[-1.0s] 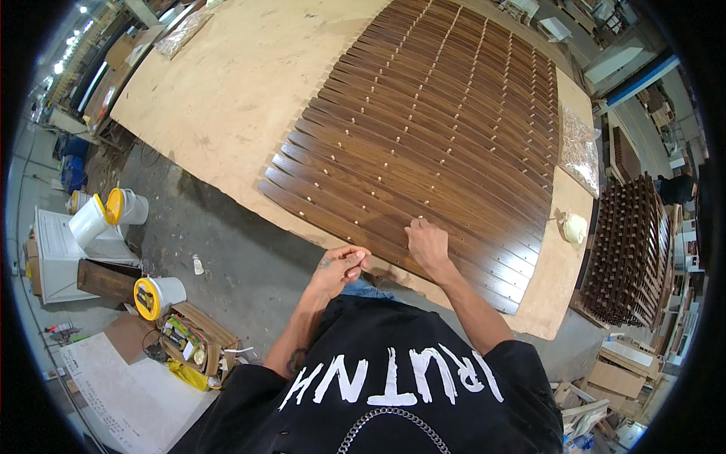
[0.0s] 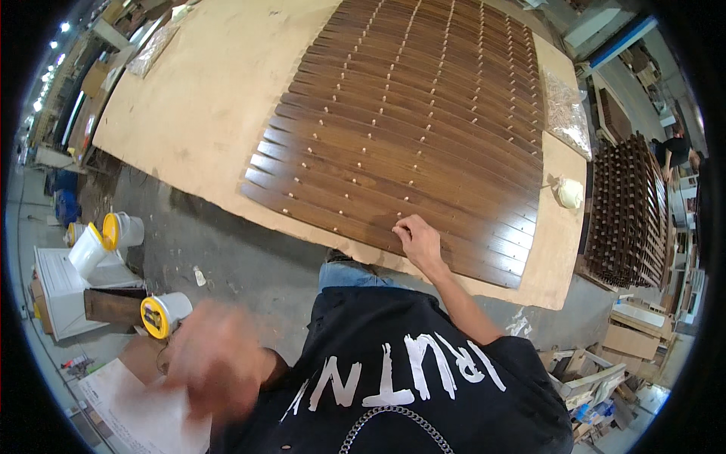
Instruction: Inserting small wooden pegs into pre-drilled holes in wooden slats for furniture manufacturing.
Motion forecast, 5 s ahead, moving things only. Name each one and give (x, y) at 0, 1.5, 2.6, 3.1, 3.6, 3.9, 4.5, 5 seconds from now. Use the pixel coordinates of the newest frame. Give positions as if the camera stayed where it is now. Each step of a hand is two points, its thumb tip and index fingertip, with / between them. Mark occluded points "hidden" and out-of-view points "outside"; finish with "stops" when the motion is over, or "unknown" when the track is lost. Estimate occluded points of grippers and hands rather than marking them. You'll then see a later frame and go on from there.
handful of small wooden pegs: hidden (329, 254) (354, 266) (342, 264) (342, 264) (349, 265) (387, 256) (396, 220)
small wooden peg: (395, 229) (393, 231) (401, 240) (397, 243) (393, 246) (391, 248) (395, 231) hidden
left hand: (170, 353)/(176, 367) (307, 218)/(341, 207) (351, 242)/(368, 253) (352, 260)/(357, 239) (345, 242)/(358, 236) (350, 238)/(365, 246) (389, 226)/(389, 221) (393, 187)/(392, 189)
right hand: (397, 230)/(401, 229) (384, 241)/(385, 225) (404, 244)/(400, 236) (397, 243)/(392, 225) (387, 253)/(381, 239) (390, 251)/(400, 248) (390, 251)/(390, 242) (404, 217)/(403, 212)

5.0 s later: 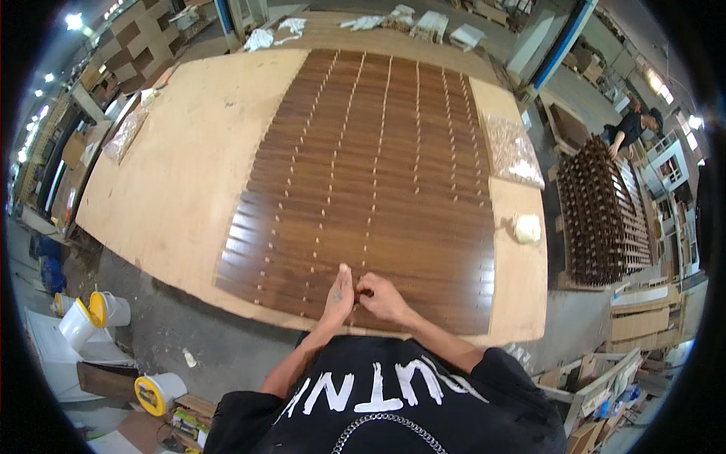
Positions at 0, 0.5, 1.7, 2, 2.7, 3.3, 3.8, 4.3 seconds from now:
handful of small wooden pegs: (354, 297) (337, 279) (363, 269) (359, 270) (354, 271) (385, 269) (337, 333) (294, 383)
small wooden peg: hidden hidden hidden (404, 231) (416, 216) (419, 203) hidden hidden
small wooden peg: hidden hidden hidden (366, 252) (354, 255) (393, 249) (414, 246) (408, 223)
left hand: (344, 270)/(347, 269) (335, 267)/(342, 261) (365, 244)/(366, 245) (360, 250)/(368, 257) (362, 256)/(363, 263) (399, 254)/(394, 266) (392, 286)/(382, 283) (288, 368)/(298, 371)
right hand: (359, 295)/(358, 290) (425, 204)/(423, 205) (365, 267)/(362, 263) (410, 232)/(410, 233) (418, 217)/(421, 217) (417, 215)/(421, 211) (413, 241)/(416, 246) (409, 224)/(416, 225)

